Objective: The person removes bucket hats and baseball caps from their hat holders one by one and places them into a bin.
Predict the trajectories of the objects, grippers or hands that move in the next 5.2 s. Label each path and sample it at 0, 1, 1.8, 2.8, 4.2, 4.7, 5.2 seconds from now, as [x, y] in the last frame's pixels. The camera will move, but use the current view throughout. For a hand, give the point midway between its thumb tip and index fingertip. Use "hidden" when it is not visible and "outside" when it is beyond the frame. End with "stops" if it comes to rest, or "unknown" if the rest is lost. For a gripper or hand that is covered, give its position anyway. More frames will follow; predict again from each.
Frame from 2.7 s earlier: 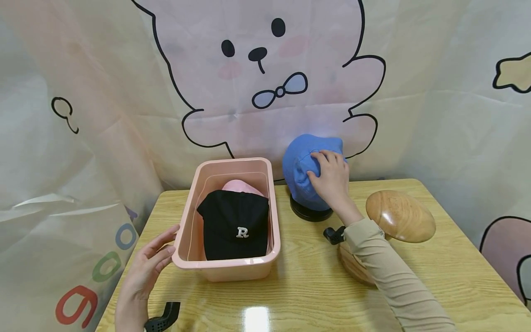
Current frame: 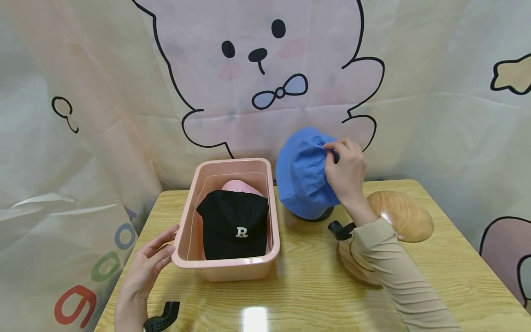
blue bucket hat: [309, 173] [304, 166] [286, 164] [247, 177] [233, 210] [233, 213] [232, 218]
right hand: [331, 148] [332, 136] [314, 131] [270, 139] [234, 171] [222, 178] [211, 189]

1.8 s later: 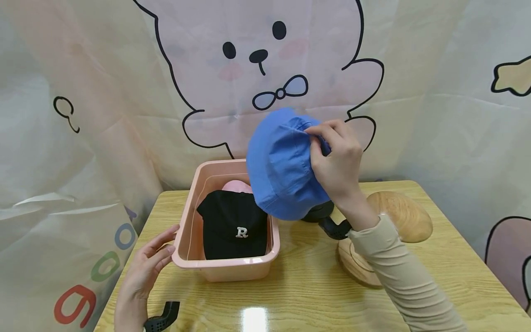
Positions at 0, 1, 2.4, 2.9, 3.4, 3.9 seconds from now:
blue bucket hat: [286, 164] [247, 178] [233, 210] [233, 214] [232, 218] [234, 218]
right hand: [314, 132] [270, 139] [235, 171] [222, 178] [211, 189] [224, 198]

